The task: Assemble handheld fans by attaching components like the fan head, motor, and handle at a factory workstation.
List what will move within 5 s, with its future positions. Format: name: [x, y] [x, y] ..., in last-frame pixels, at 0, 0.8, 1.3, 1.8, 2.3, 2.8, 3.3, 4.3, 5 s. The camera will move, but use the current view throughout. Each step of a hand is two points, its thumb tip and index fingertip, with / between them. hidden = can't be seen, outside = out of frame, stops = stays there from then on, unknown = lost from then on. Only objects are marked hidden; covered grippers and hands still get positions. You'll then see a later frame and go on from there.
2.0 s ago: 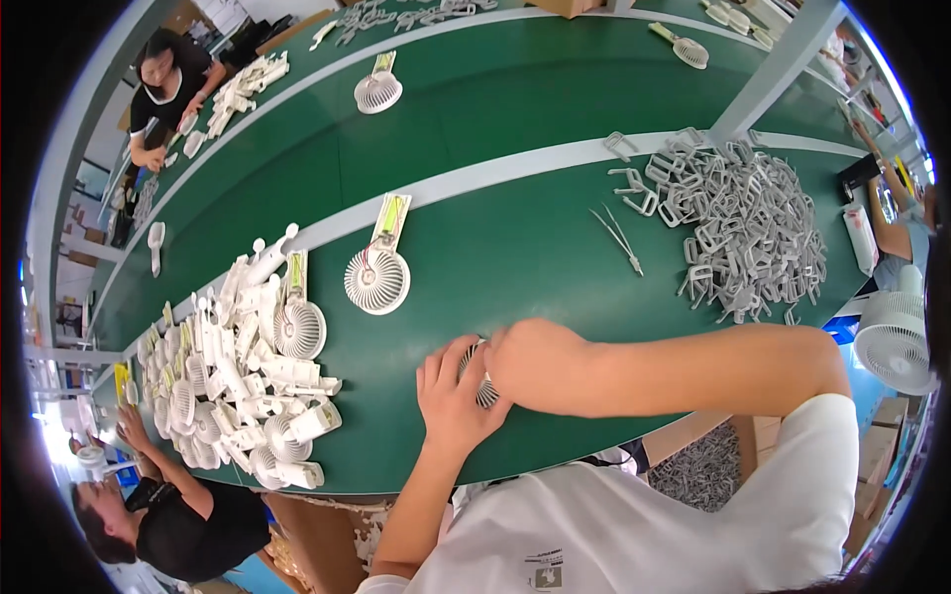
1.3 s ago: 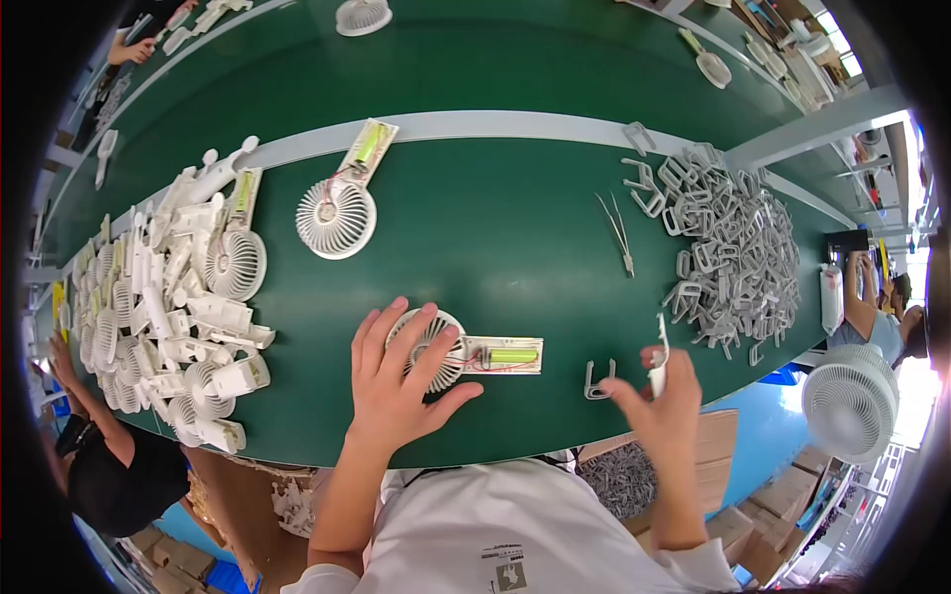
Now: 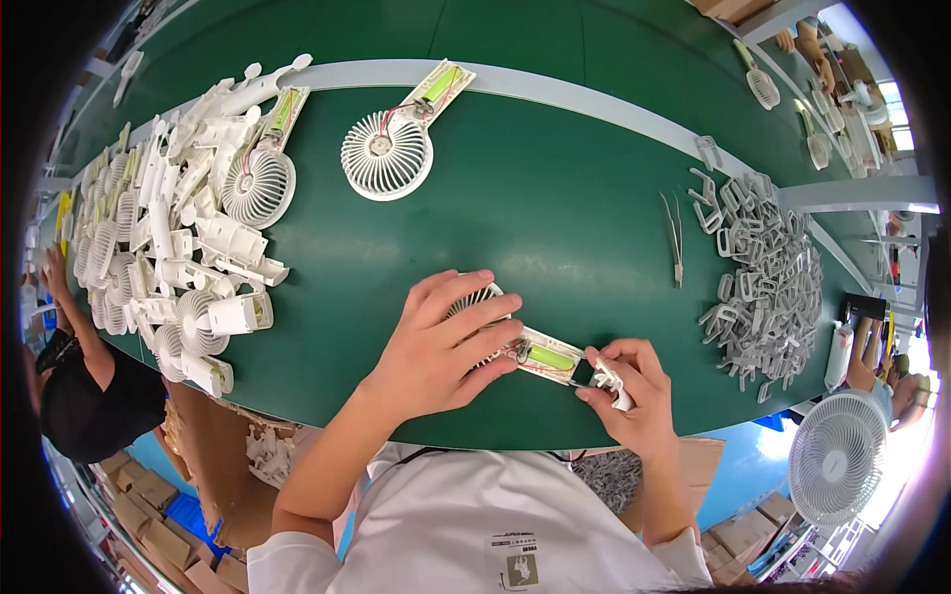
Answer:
white handheld fan body: [511, 342] [515, 343] [508, 341] [506, 331] [499, 311] [502, 311] [507, 323] [499, 312] [490, 308]
white plastic handle cover: [612, 382] [596, 398] [581, 384] [564, 368] [544, 349] [556, 321] [571, 316] [527, 354] [536, 360]
grey U-shaped clip: [584, 373] [580, 380] [572, 376] [577, 381] [574, 387] [572, 392] [569, 398] hidden hidden
left hand: [509, 361]/[514, 328] [513, 365]/[519, 334] [518, 364]/[525, 334] [496, 359]/[488, 329] [497, 351]/[492, 324] [492, 363]/[517, 329] [477, 366]/[524, 332] [487, 369]/[514, 341] [510, 372]/[523, 338]

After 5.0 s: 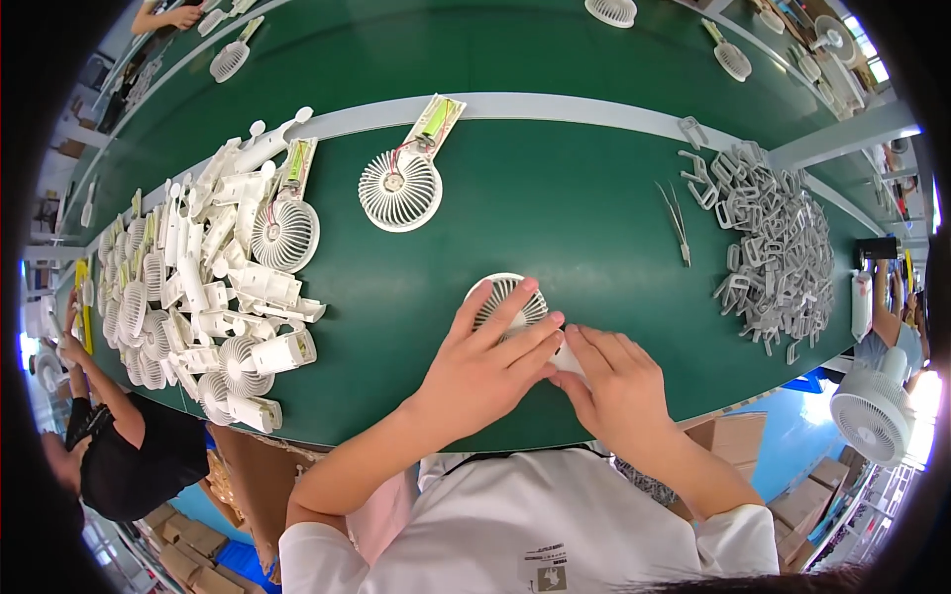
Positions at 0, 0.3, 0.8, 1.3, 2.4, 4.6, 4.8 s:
white handheld fan body: [517, 315] [517, 311] [534, 329] [513, 358] [555, 386] [551, 328] [563, 325]
white plastic handle cover: [566, 356] [563, 355] [569, 351] [552, 366] [601, 407] [580, 350] [588, 348]
black and yellow mallet: hidden hidden hidden hidden hidden [869, 340] [786, 349]
left hand: [544, 371]/[551, 337] [543, 365]/[552, 337] [522, 353]/[526, 281] [517, 389]/[479, 320] [554, 429]/[566, 312] [529, 316]/[535, 274] [538, 299]/[551, 269]
right hand: [563, 378]/[572, 329] [565, 374]/[567, 327] [556, 373]/[566, 337] [535, 382]/[544, 343] [586, 359]/[559, 390] [889, 315]/[877, 311] [767, 385]/[757, 347]

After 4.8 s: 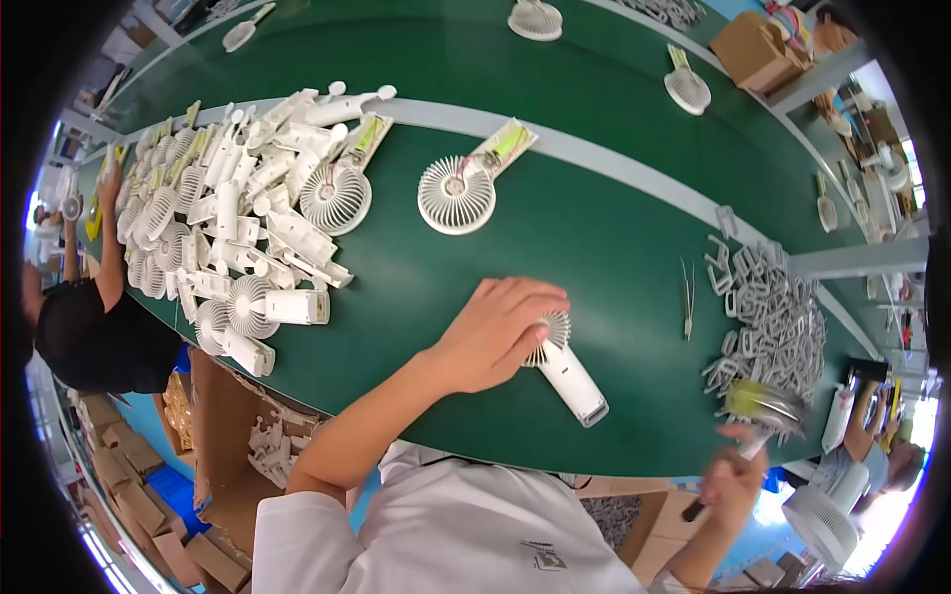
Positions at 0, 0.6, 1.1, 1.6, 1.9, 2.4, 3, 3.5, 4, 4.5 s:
white handheld fan body: [559, 361] [555, 365] [553, 359] [553, 363] [556, 358] [566, 367] [552, 361] [528, 356] [548, 364] [597, 318]
white plastic handle cover: [575, 388] [574, 396] [572, 397] [572, 394] [569, 389] [587, 392] [580, 391] [554, 385] [572, 387] [582, 380]
grey U-shaped clip: [594, 414] [591, 416] [590, 418] [590, 417] [588, 417] [613, 420] [607, 419] [577, 412] [595, 411] hidden
black and yellow mallet: [752, 434] [619, 387] [608, 394] [599, 376] [659, 386] [819, 449] [802, 413] hidden hidden hidden
left hand: [544, 332]/[562, 308] [534, 326]/[561, 306] [536, 328]/[564, 309] [535, 328]/[559, 305] [536, 326]/[563, 307] [526, 322]/[550, 308] [515, 314]/[544, 299] [503, 322]/[528, 301] [543, 343]/[549, 309] [641, 359]/[636, 244]
right hand: [727, 461]/[726, 427] [623, 417]/[619, 374] [626, 416]/[600, 381] [625, 408]/[606, 379] [661, 424]/[649, 399] [753, 481]/[756, 424] [765, 480]/[784, 451] unknown

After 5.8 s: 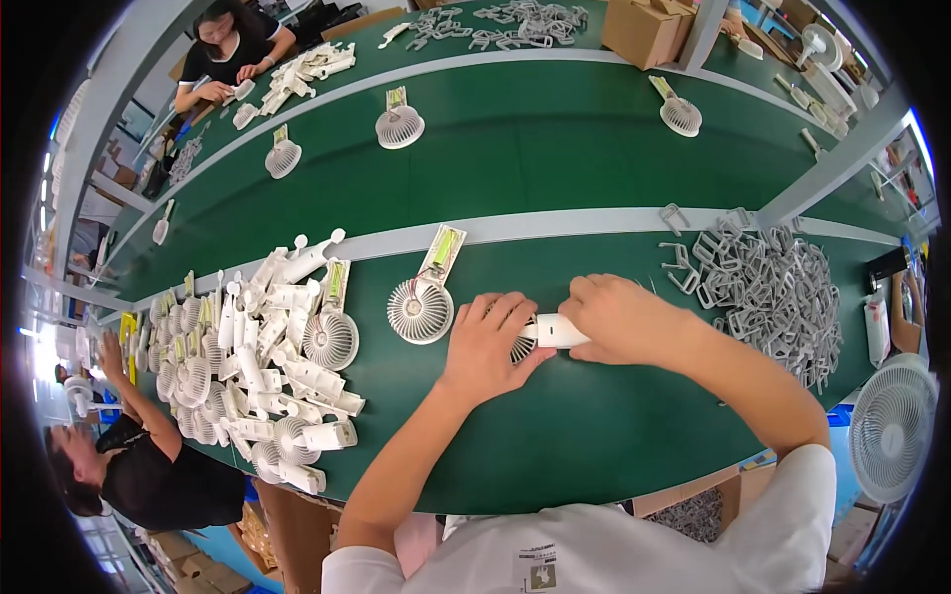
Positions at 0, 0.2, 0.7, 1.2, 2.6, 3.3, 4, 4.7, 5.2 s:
white handheld fan body: [398, 120] [398, 120] [398, 120] [375, 142] [515, 451] [516, 445] [503, 436] stops
white plastic handle cover: [562, 330] [548, 325] [751, 281] [608, 282] [610, 459] [599, 452] [676, 414] [653, 456] [666, 322]
white plastic handle cover: hidden hidden hidden hidden hidden hidden hidden [362, 365] [612, 470]
grey U-shaped clip: hidden hidden [630, 267] hidden [579, 446] [572, 446] [579, 442] stops
left hand: [549, 349]/[532, 307] [554, 346]/[537, 303] [522, 309]/[492, 234] [390, 133]/[364, 130] [525, 464]/[506, 430] [531, 461]/[513, 426] [354, 436]/[332, 402] [349, 389]/[339, 379] [575, 518]/[578, 509]
right hand: [578, 348]/[573, 315] [582, 339]/[568, 320] [713, 301]/[727, 286] [593, 299]/[623, 268] [593, 463]/[588, 432] [579, 462]/[574, 426] [637, 424]/[647, 414] [637, 463]/[619, 455] [594, 490]/[584, 443]

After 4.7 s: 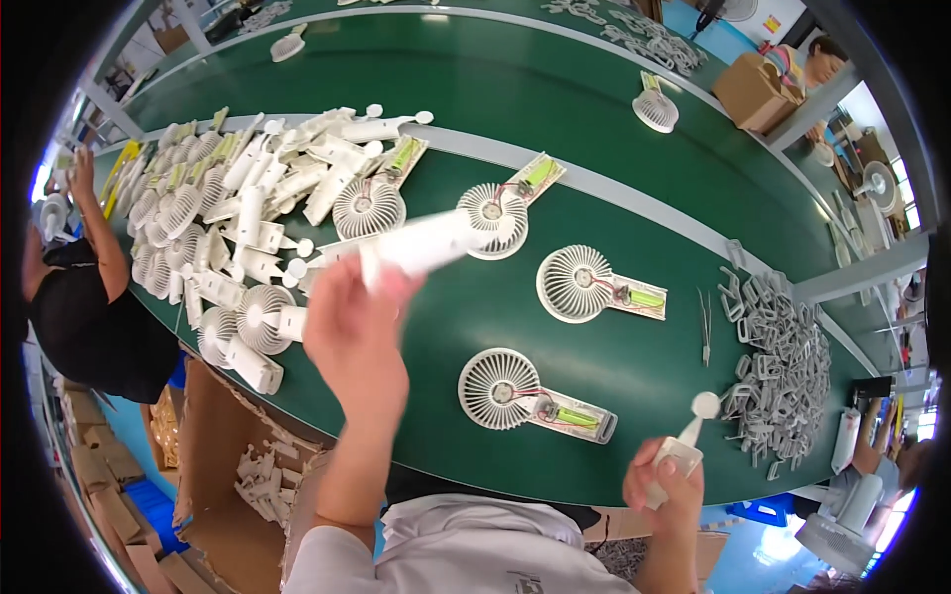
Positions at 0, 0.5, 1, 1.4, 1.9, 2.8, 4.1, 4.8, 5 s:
white handheld fan body: [529, 396] [529, 396] [544, 397] [545, 394] [551, 401] [545, 414] [525, 403] stops
white plastic handle cover: [676, 463] [722, 337] stops
white plastic handle cover: [421, 245] [638, 465] [613, 416] [597, 417] [591, 370] [577, 366] [572, 428] [557, 422] [553, 421]
grey U-shaped clip: [606, 428] [606, 428] [587, 469] [584, 474] [581, 482] [555, 490] hidden hidden hidden
left hand: [391, 267]/[378, 253] [583, 514]/[592, 504] [543, 423]/[547, 393] [542, 429]/[544, 403] [518, 445]/[554, 419] [523, 437]/[556, 422] [525, 455]/[545, 423] [522, 448]/[534, 415] [523, 449]/[530, 416]
right hand: [668, 464]/[637, 456] [619, 484]/[606, 434] [576, 425]/[589, 412] [570, 429]/[576, 420] [556, 400]/[590, 374] [570, 386]/[561, 352] [549, 452]/[538, 405] [561, 455]/[530, 399] [564, 453]/[536, 396]

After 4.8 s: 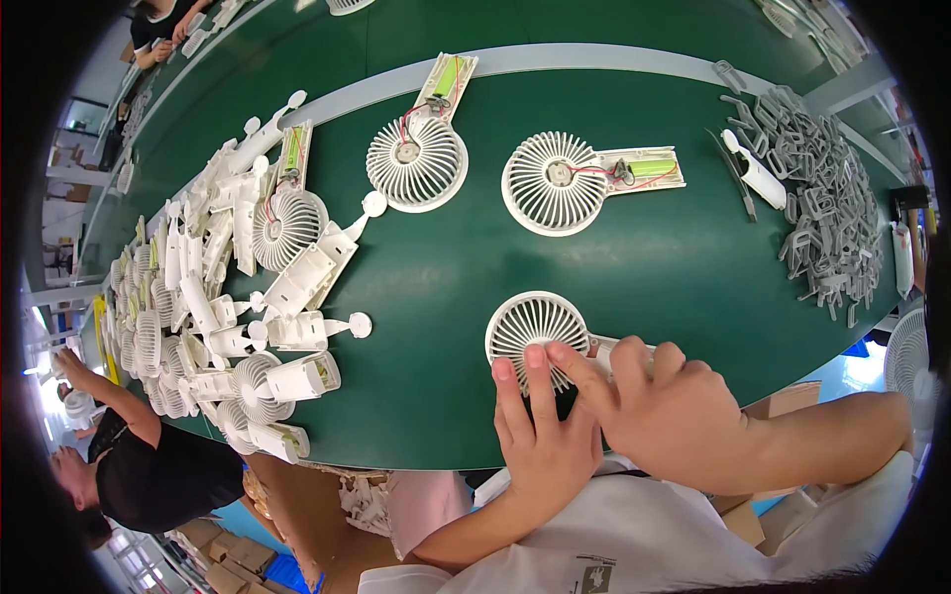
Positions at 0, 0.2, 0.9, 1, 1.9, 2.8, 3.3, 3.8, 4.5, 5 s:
white handheld fan body: [559, 345] [558, 347] [581, 346] [588, 344] [581, 376] [648, 125] outside stops
white plastic handle cover: [606, 355] [603, 357] [620, 364] [624, 361] [621, 386] [715, 225] outside stops
white handheld fan with closed handle: [263, 434] [263, 434] [263, 434] [263, 434] [263, 434] [263, 434] [263, 434] [263, 434] [263, 434] [333, 431]
left hand: [579, 392]/[578, 353] [582, 392]/[573, 354] [571, 382]/[592, 348] [574, 383]/[599, 349] [568, 402]/[527, 305] [512, 455]/[430, 438] [531, 394]/[523, 378] [566, 305]/[561, 285] [439, 481]/[429, 451] [349, 452]/[300, 430]
right hand: [624, 390]/[562, 345] [627, 387]/[568, 338] [620, 390]/[618, 343] [621, 389]/[621, 342] [600, 401]/[602, 360] [689, 272]/[678, 242] [522, 81]/[533, 88] [505, 397]/[544, 383] [492, 318]/[531, 312] [479, 370]/[515, 350]

